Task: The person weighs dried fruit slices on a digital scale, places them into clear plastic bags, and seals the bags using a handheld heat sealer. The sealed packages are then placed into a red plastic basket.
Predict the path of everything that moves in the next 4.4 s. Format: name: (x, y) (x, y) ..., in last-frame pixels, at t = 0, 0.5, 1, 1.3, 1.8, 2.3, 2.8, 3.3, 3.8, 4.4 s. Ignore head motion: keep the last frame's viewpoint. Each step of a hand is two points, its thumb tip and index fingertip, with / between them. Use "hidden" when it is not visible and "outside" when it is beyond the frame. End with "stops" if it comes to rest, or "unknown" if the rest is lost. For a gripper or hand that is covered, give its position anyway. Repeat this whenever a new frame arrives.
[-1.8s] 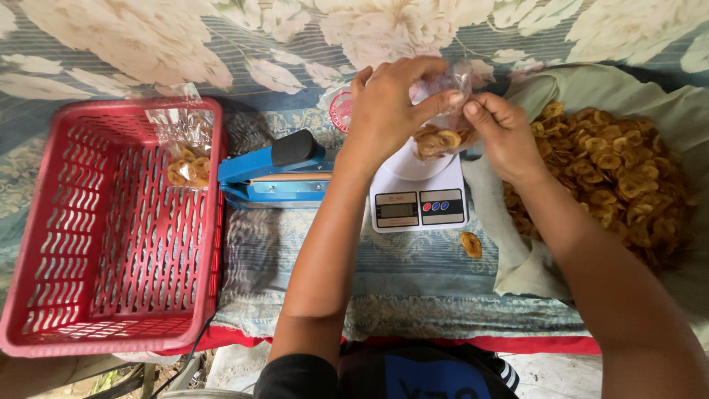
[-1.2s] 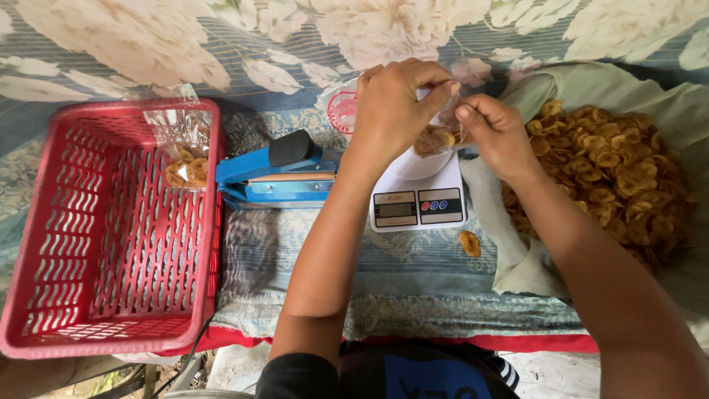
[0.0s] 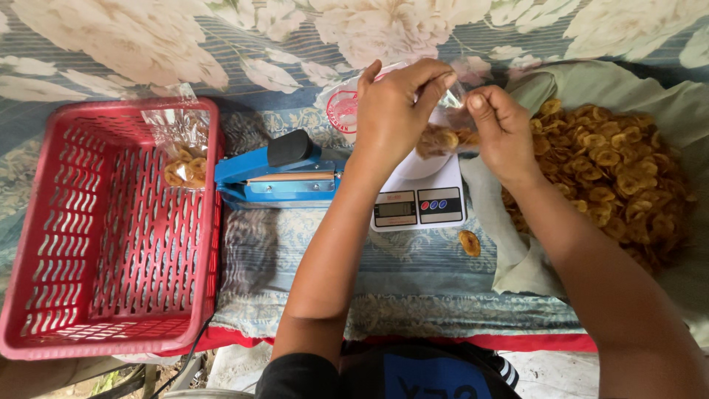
clear plastic bag of banana chips: (446, 124) (446, 118) (434, 120) (430, 120) (436, 122) (426, 137) (415, 137) (378, 123) (422, 107) (417, 121)
left hand: (450, 81)/(448, 78) (441, 118)/(415, 75) (405, 99)/(419, 98) (400, 96)/(414, 94) (410, 105)/(422, 101) (409, 112)/(418, 113) (395, 124)/(398, 114) (372, 194)/(359, 163) (402, 149)/(391, 139) (386, 141)/(389, 125)
right hand: (471, 96)/(464, 107) (485, 93)/(482, 86) (486, 86)/(476, 86) (467, 101)/(462, 98) (483, 92)/(474, 93) (455, 113)/(449, 109) (447, 121)/(436, 116) (389, 97)/(383, 94) (457, 75)/(449, 75) (483, 69)/(474, 57)

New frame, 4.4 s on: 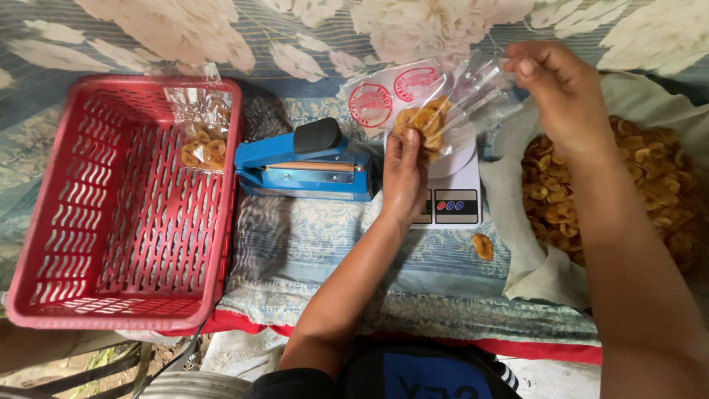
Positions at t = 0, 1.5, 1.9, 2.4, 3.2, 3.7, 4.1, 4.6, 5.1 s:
clear plastic bag of banana chips: (445, 114) (434, 139) (439, 135) (442, 135) (441, 139) stops
yellow banana chip: hidden hidden hidden hidden hidden hidden (609, 77) (496, 107) (447, 131)
left hand: (411, 133)/(414, 116) (419, 143)/(414, 132) (415, 143)/(411, 130) (418, 143)/(415, 130) (411, 145)/(413, 135) (402, 142)/(414, 135) (403, 142)/(414, 132) (404, 142)/(417, 133) (400, 143)/(422, 133)
right hand: (522, 66)/(514, 53) (447, 159)/(452, 156) (503, 112)/(498, 100) (539, 81)/(532, 81) (645, 86)/(652, 84) (589, 118)/(608, 117) (615, 80)/(626, 82) (506, 103)/(513, 89) (601, 60)/(602, 53)

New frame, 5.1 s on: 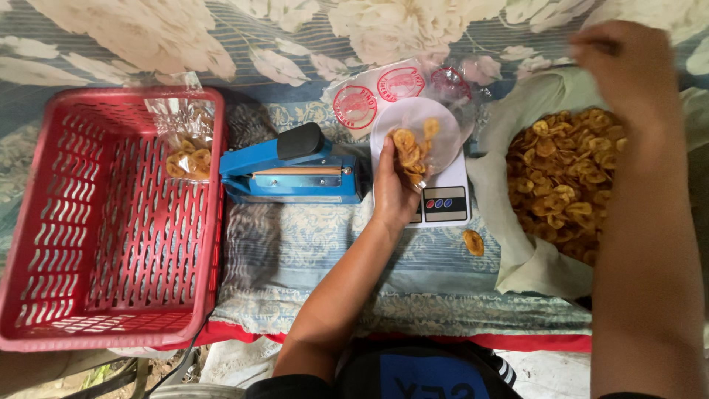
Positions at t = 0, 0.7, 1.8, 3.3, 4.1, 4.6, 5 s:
yellow banana chip: (431, 129) (427, 131) (414, 126) hidden hidden hidden hidden
right hand: (576, 52)/(577, 45) (595, 129)/(632, 114) (505, 88)/(502, 89) (580, 126)/(575, 118) (584, 125)/(586, 113) (588, 117)/(585, 112) (570, 135)/(582, 123)

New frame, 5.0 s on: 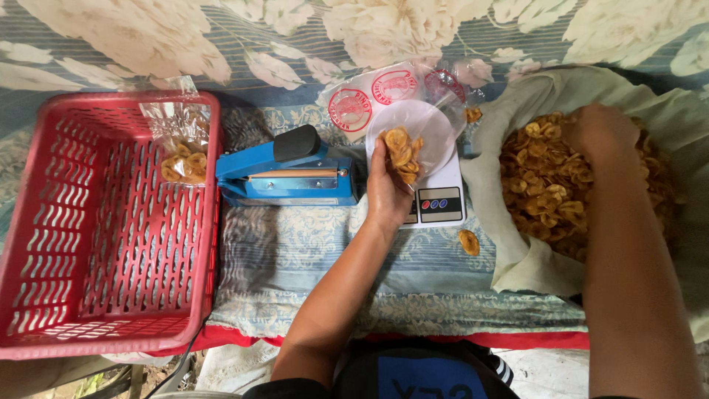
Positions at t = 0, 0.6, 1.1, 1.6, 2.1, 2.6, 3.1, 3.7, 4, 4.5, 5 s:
clear plastic bag of banana chips: (414, 140) (414, 141) (415, 142) (414, 142) (414, 139) (426, 129) (430, 129) (415, 130) (411, 135) (415, 137) (418, 136)
round yellow banana chip: hidden hidden (527, 81) (443, 117) hidden hidden hidden hidden hidden hidden hidden
left hand: (376, 143)/(395, 132) (377, 142)/(396, 133) (378, 143)/(398, 133) (376, 143)/(400, 130) (371, 143)/(393, 131) (398, 137)/(401, 121) (405, 108)/(406, 101) (396, 156)/(398, 143) (394, 165)/(395, 156) (395, 140)/(401, 125) (404, 135)/(399, 118)
right hand: (559, 136)/(569, 125) (547, 150)/(555, 141) (535, 89)/(535, 85) (457, 119)/(454, 109) (502, 100)/(505, 96) (459, 121)/(455, 117) (447, 109)/(445, 104) (438, 149)/(433, 138) (439, 159)/(430, 152) (490, 122)/(479, 102) (496, 120)/(485, 102)

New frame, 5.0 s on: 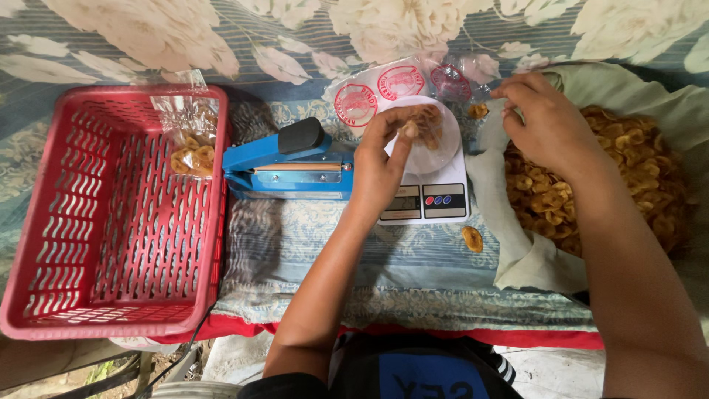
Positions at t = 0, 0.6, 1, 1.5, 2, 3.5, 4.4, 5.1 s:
clear plastic bag of banana chips: (427, 131) (423, 124) (448, 110) (455, 112) (439, 113) (474, 86) (456, 90) (440, 122)
left hand: (413, 130)/(408, 112) (408, 157)/(406, 120) (423, 100)/(427, 80) (431, 100)/(424, 74) (421, 81)/(415, 85) (457, 85)/(404, 34) (425, 100)/(435, 82) (408, 109)/(421, 107)
right hand: (509, 116)/(498, 97) (451, 150)/(456, 132) (483, 105)/(483, 87) (499, 95)/(488, 83) (477, 111)/(471, 82) (508, 69)/(505, 71) (488, 78)/(485, 76) (466, 109)/(457, 87)

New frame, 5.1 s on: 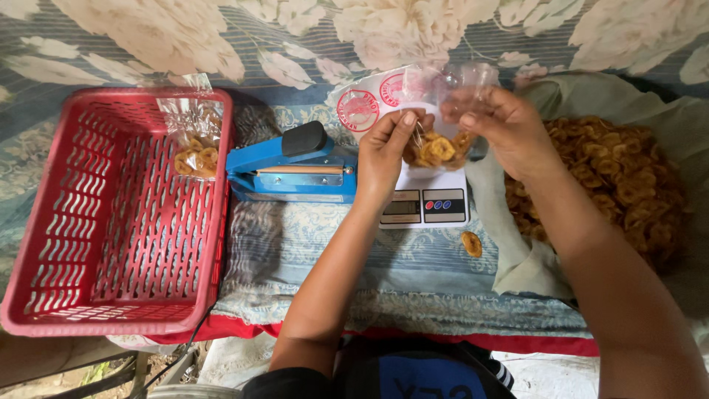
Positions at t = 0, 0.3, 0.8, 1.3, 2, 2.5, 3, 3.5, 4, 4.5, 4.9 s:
clear plastic bag of banana chips: (441, 131) (427, 142) (414, 148) (338, 143) (330, 163) (304, 174) stops
left hand: (410, 117)/(422, 116) (398, 132)/(408, 128) (385, 176)/(376, 153) (315, 187)/(316, 180) (283, 178)/(305, 188) (280, 188)/(289, 191) (275, 181)/(291, 185) (277, 186)/(287, 191) (270, 183)/(283, 190) (296, 184)/(311, 185) (281, 183)/(295, 187)
right hand: (466, 118)/(457, 97) (462, 123)/(451, 120) (438, 134)/(429, 128) (344, 120)/(338, 112) (349, 188)/(324, 181) (330, 186)/(317, 176) (335, 193)/(315, 176) (337, 199)/(321, 184) (341, 203)/(330, 191) (342, 198)/(324, 187) (340, 193)/(329, 185)

